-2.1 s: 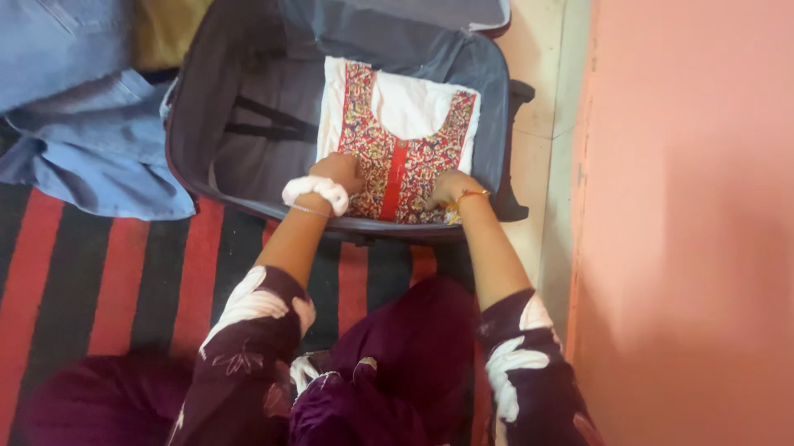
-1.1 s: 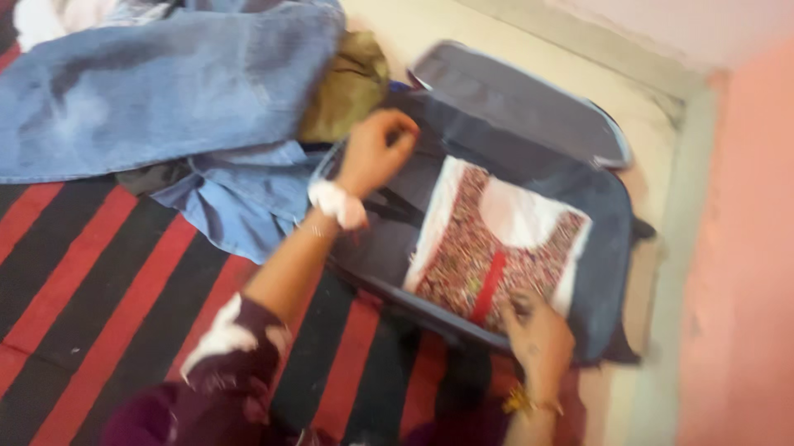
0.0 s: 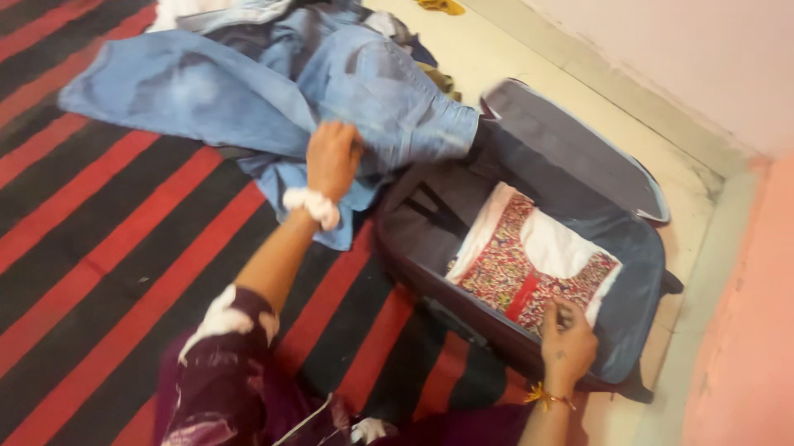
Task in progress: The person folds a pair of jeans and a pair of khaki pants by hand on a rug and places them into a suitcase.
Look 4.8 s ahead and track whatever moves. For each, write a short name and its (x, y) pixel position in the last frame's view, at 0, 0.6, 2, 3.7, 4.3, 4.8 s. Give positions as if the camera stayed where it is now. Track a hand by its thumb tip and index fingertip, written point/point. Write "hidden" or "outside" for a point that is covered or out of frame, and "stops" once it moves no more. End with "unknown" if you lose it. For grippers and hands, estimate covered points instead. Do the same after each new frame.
light blue faded jeans: (292, 105) (253, 156) (260, 198) (255, 92) (295, 297) (289, 269)
left hand: (359, 152)/(354, 146) (331, 260)/(305, 220) (226, 332)/(235, 324) outside (166, 401)/(196, 389) (171, 334)/(179, 322)
right hand: (550, 303)/(559, 299) (377, 189)/(406, 173) (357, 266)/(355, 271) unknown

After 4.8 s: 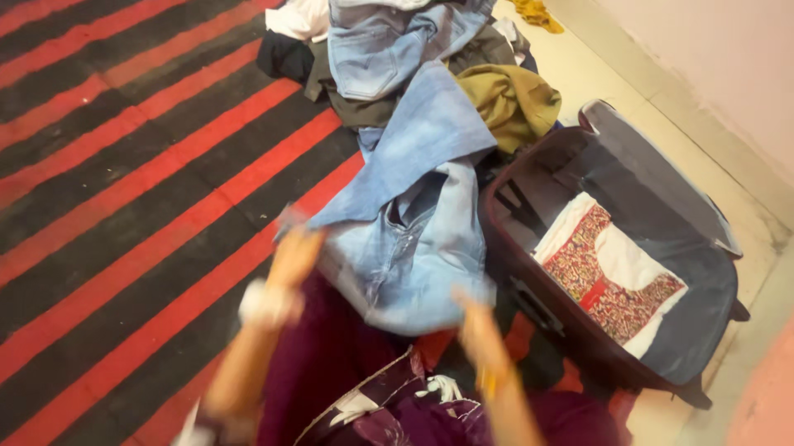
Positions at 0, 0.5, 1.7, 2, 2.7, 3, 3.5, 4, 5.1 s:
light blue faded jeans: (403, 204) (531, 55) (332, 217) (334, 221) (256, 250) (244, 262) (268, 256) (290, 272) (271, 181)
left hand: (306, 230)/(309, 225) outside (319, 319)/(330, 309) (319, 320)/(323, 320) (21, 341)/(28, 316) outside/(13, 327) (150, 386)/(169, 370) (137, 365)/(146, 345) outside
right hand: (467, 294)/(458, 283) (696, 49)/(681, 18) (342, 340)/(349, 320) (423, 287)/(417, 286) (438, 243)/(428, 230) (401, 287)/(399, 279) (438, 252)/(457, 244) (495, 251)/(480, 241) (486, 145)/(488, 122)

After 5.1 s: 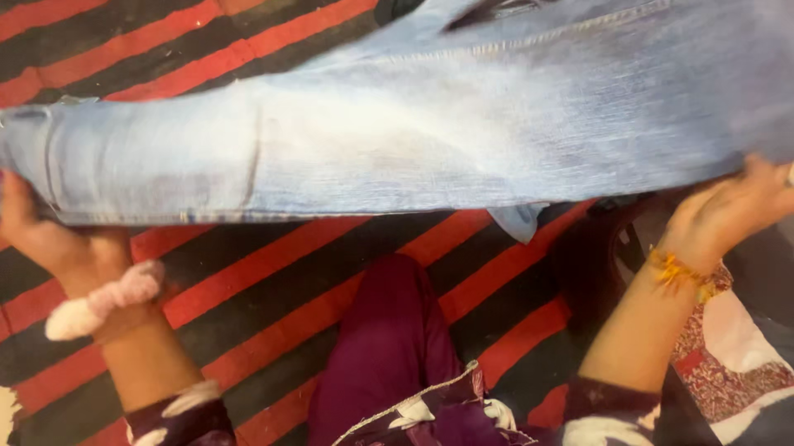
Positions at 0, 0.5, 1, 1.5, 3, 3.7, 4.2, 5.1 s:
light blue faded jeans: (385, 130) (333, 154) (333, 154) (338, 152) (337, 146) (335, 137) (338, 134) (343, 129)
left hand: (24, 181)/(53, 146) (335, 205)/(315, 180) (383, 188)/(369, 160) (384, 185)/(372, 156) (380, 185)/(367, 158) (380, 185)/(366, 158) (375, 185)/(362, 159) (366, 176)/(355, 156)
right hand: (651, 155)/(666, 126) (494, 214)/(507, 186) (464, 127)/(469, 117) (471, 12)/(483, 14) (540, 68)/(535, 72) (508, 50)/(510, 57) unknown

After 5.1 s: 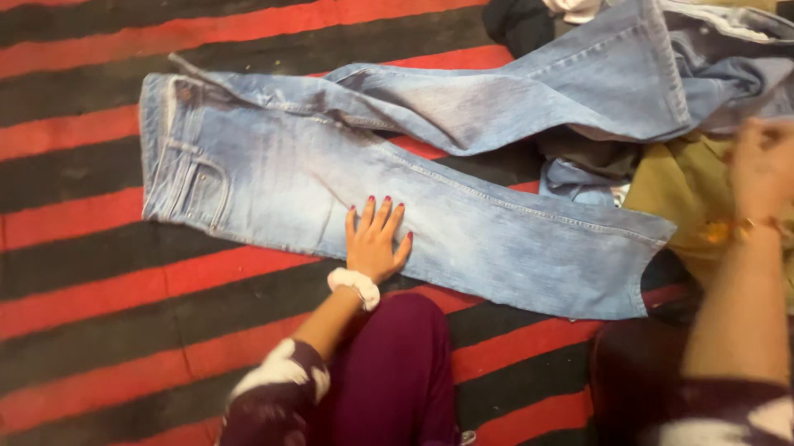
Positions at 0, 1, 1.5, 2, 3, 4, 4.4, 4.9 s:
light blue faded jeans: (391, 161) (432, 198) (432, 211) (429, 206) (441, 172) (450, 174) (450, 174) (443, 187)
left hand: (405, 231)/(398, 206) (330, 167)/(329, 146) (323, 95)/(315, 100) (309, 142)/(302, 145) (319, 41)/(313, 29) (308, 177)/(286, 152) (316, 209)/(294, 182) (270, 239)/(271, 215)
right hand: (735, 135)/(739, 137) (699, 244)/(708, 260) (661, 306)/(674, 311) (655, 272)/(672, 276) (778, 252)/(772, 259) (597, 278)/(621, 267) (567, 300)/(594, 278) (587, 326)/(580, 307)

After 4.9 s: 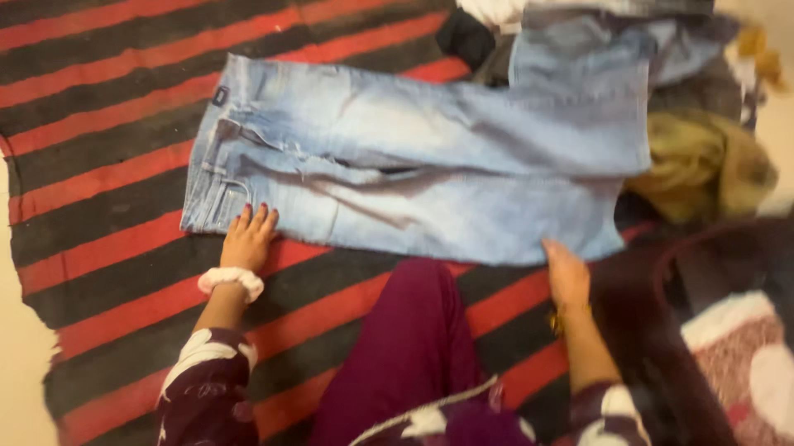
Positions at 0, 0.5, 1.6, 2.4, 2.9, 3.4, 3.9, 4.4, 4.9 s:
light blue faded jeans: (409, 167) (405, 185) (412, 183) (415, 189) (413, 178) (410, 165) (378, 175) (401, 142) (401, 142)
left hand: (274, 235)/(272, 215) (266, 259)/(266, 239) (391, 244)/(389, 219) (424, 241)/(423, 216) (417, 239)/(413, 215) (416, 240)/(413, 215) (420, 237)/(417, 211) (441, 144)/(437, 126) (446, 115)/(439, 90)
right hand: (554, 256)/(547, 244) (560, 288)/(553, 274) (600, 233)/(619, 234) (634, 149)/(648, 153) unknown

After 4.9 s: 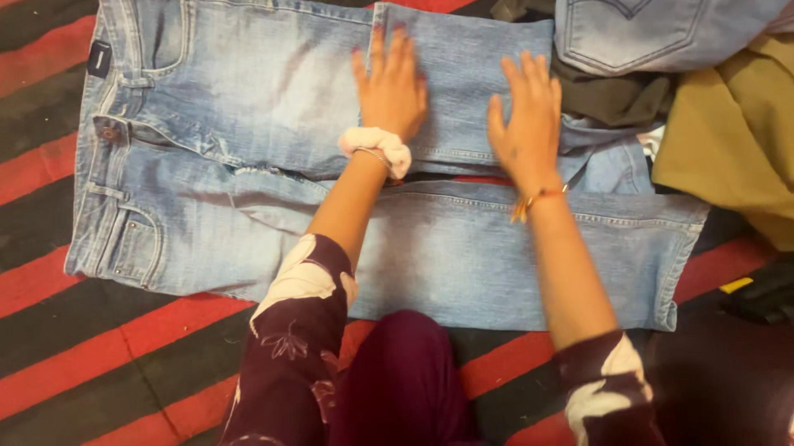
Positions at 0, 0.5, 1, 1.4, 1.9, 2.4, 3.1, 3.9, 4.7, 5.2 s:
light blue faded jeans: (341, 167) (341, 167) (341, 167) (341, 167) (341, 167) (335, 186) (319, 203) (268, 235) (273, 209) (275, 197)
left hand: (433, 87)/(424, 43) (485, 74)/(480, 38) (533, 102)/(541, 67) (441, 100)/(421, 62) (426, 173)/(428, 142) (362, 246)/(346, 221) (301, 323)/(268, 295) (370, 280)/(344, 266) (347, 284)/(327, 260) (381, 284)/(364, 242)
right hand: (490, 107)/(506, 65) (475, 154)/(498, 116) (475, 197)/(494, 170) (478, 141)/(496, 105) (543, 191)/(560, 170) (605, 278)/(620, 289) (638, 339)/(625, 304) (435, 328)/(430, 314) (432, 291)/(429, 267) (427, 266)/(450, 230)

